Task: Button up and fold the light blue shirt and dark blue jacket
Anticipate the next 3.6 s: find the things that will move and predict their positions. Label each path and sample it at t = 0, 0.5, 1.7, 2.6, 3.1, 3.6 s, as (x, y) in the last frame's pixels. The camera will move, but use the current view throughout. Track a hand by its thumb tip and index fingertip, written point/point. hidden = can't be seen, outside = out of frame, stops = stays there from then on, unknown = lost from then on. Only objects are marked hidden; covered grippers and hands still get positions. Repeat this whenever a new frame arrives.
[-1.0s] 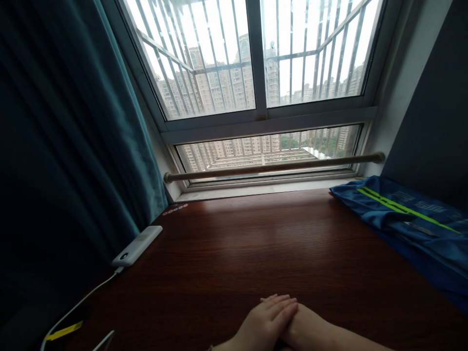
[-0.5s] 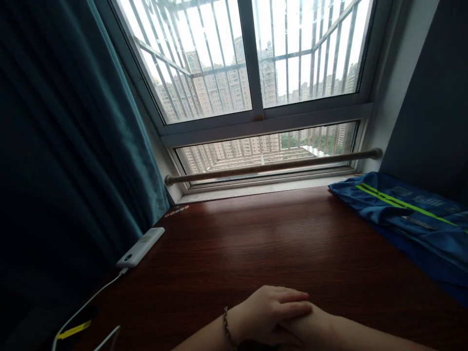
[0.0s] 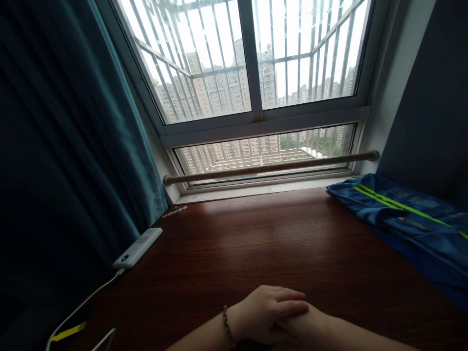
right hand: outside/(257, 314) (273, 335)/(254, 322) outside/(261, 324) outside/(260, 326) outside/(261, 324) outside/(260, 322)

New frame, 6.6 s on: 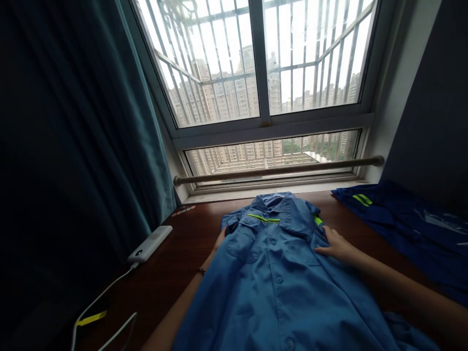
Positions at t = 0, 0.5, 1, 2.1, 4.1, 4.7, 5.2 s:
light blue shirt: hidden (284, 306) (279, 273) (279, 283) (284, 293) stops

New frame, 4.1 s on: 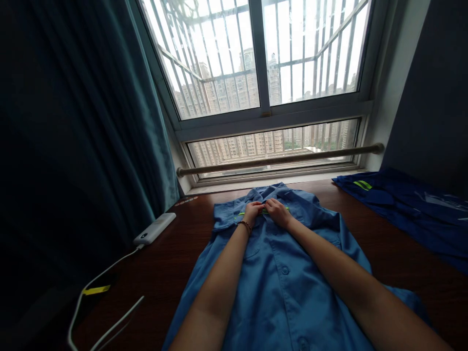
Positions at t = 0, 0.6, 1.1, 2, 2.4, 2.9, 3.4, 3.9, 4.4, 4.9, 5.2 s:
left hand: (267, 204)/(264, 204) (266, 208)/(268, 204) (265, 211)/(270, 206) (275, 208)/(273, 210) (281, 222)/(276, 220) (275, 221)/(271, 218) (271, 217)/(267, 215) (272, 214)/(267, 214) unknown
right hand: (268, 209)/(266, 210) (270, 207)/(269, 208) (267, 205)/(270, 209) (280, 196)/(278, 198) (282, 193)/(280, 195) (271, 200)/(271, 198) (272, 221)/(269, 221) (272, 221)/(270, 223) (273, 219)/(272, 222) (271, 220)/(274, 222) (269, 218)/(275, 225)

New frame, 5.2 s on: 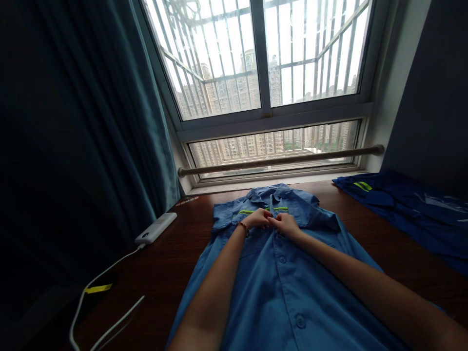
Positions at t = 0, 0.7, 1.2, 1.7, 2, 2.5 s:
light blue shirt: (283, 262) (282, 261) (281, 247) (282, 251) (284, 254) (278, 246)
left hand: (274, 227)/(272, 224) (274, 227)/(276, 224) (264, 211)/(268, 211) (289, 228)/(285, 228) (282, 228)/(277, 228) (278, 216)/(272, 218)
right hand: (270, 218)/(275, 225) (278, 215)/(280, 211) (289, 201)/(291, 199) (293, 196)/(296, 195) (282, 209)/(283, 205) (275, 218)/(275, 220)

